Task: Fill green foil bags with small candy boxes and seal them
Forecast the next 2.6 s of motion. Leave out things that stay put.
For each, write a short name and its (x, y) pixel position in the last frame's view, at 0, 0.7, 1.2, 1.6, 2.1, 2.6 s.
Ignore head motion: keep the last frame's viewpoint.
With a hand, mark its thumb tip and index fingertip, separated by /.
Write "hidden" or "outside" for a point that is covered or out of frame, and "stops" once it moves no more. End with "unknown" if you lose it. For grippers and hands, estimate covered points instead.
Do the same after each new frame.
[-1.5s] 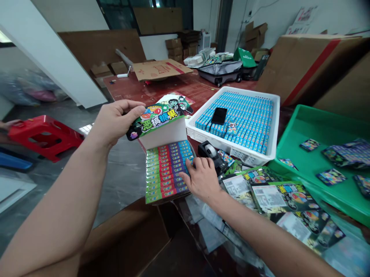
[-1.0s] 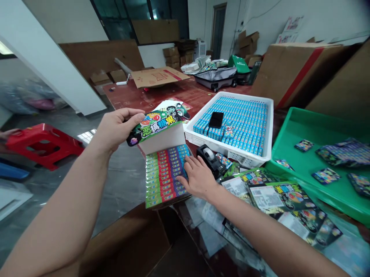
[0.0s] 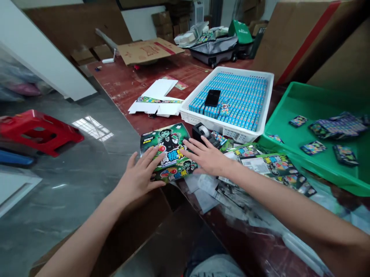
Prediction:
filled green candy display box: (166, 152) (167, 146) (166, 144) (164, 140) (161, 135) (164, 136)
piece of clear tape: hidden hidden hidden hidden (211, 142) (200, 142)
left hand: (162, 176)/(165, 155) (168, 172)/(170, 154) (182, 166)/(182, 145) (186, 159)/(182, 139) (182, 146)/(174, 132) (178, 158)/(176, 142)
right hand: (194, 170)/(181, 151) (196, 154)/(181, 151) (192, 159)/(191, 142) (211, 134)/(213, 140) (212, 143)/(212, 146) (204, 146)/(200, 140)

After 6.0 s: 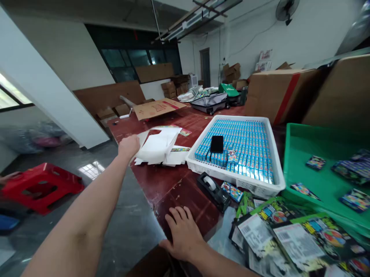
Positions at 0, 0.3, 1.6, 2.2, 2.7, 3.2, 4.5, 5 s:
foldable display box with white interior: (157, 144) (125, 168) outside (172, 242) (176, 245) outside outside (187, 213)
left hand: (144, 138)/(141, 140) (128, 154)/(134, 133) (151, 210)/(157, 213) (166, 207)/(141, 198) unknown
right hand: (163, 244)/(166, 215) (118, 275)/(140, 205) outside/(171, 276) (175, 227)/(173, 220) (197, 214)/(201, 178) (185, 230)/(176, 214) (169, 245)/(179, 223) (293, 267)/(264, 209)

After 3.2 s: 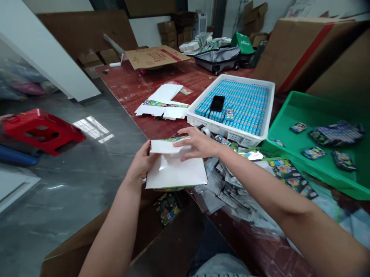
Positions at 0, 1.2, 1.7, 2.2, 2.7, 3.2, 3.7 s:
foldable display box with white interior: (175, 164) (164, 166) (186, 130) (168, 125) (162, 118) (154, 115) (177, 106)
filled green foil bag: hidden hidden hidden (249, 143) (195, 142) (184, 173) (184, 173)
right hand: (182, 154)/(175, 145) (172, 153)/(180, 144) (249, 174)/(242, 145) (269, 156)/(252, 139) (202, 138)/(195, 139) (185, 153)/(182, 153) (226, 119)/(230, 106)

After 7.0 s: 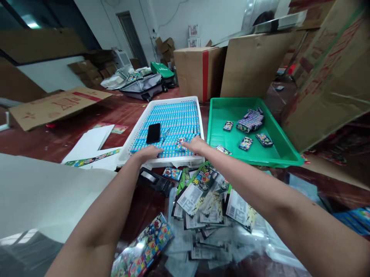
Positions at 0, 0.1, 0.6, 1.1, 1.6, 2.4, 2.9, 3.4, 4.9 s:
stack of blue candy boxes: (173, 152) (174, 150) (173, 149) (173, 144) (237, 162) outside outside outside outside
left hand: (164, 152)/(161, 152) (165, 151)/(162, 151) (163, 149)/(161, 150) (162, 138)/(159, 145) (219, 165)/(209, 141) outside outside outside outside

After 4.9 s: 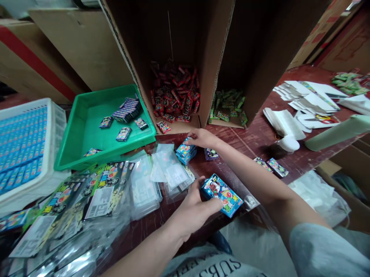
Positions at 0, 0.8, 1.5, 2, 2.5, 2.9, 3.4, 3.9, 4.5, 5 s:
stack of blue candy boxes: (221, 195) (221, 190) (220, 188) (219, 184) (212, 185) (208, 182) (191, 180) (221, 179) stops
empty green foil bag: hidden hidden hidden hidden hidden hidden hidden (77, 198) (82, 200) (76, 214)
left hand: (221, 200)/(210, 177) (226, 197)/(207, 175) (180, 139)/(174, 136) (219, 214)/(206, 175) (208, 203)/(216, 194) (211, 201)/(214, 201) (218, 200)/(215, 187) (176, 210)/(175, 193) (102, 189)/(90, 184) (103, 192)/(104, 181)
right hand: (184, 144)/(188, 139) (241, 186)/(220, 172) (230, 190)/(217, 176) (232, 187)/(216, 184) (224, 198)/(222, 173) (216, 187)/(217, 166) (201, 187)/(195, 170) (203, 187)/(194, 169) (149, 211)/(141, 199) (105, 192)/(94, 176)

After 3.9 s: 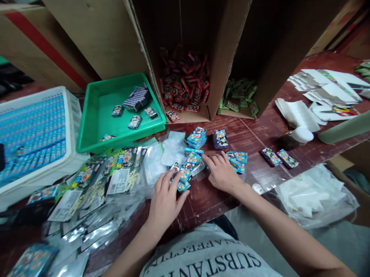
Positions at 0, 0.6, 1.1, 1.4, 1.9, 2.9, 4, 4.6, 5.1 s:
empty green foil bag: (101, 173) (103, 177) (102, 186) (105, 200) (126, 209) (159, 218) (148, 215) (148, 202) (148, 202)
small blue candy box: hidden hidden hidden hidden hidden hidden (182, 179) (203, 174) (202, 204)
left hand: (187, 191)/(185, 176) (118, 170)/(107, 166) (121, 172)/(120, 163) (122, 192)/(126, 176) (137, 200)/(141, 186) (150, 208)/(141, 187) (134, 215)/(121, 202) (203, 165)/(192, 155) (201, 184)/(202, 175)
right hand: (212, 172)/(203, 156) (163, 189)/(155, 179) (124, 170)/(114, 156) (123, 178)/(120, 168) (139, 189)/(142, 179) (167, 198)/(167, 177) (201, 161)/(190, 151) (211, 174)/(211, 142) (239, 166)/(241, 158)

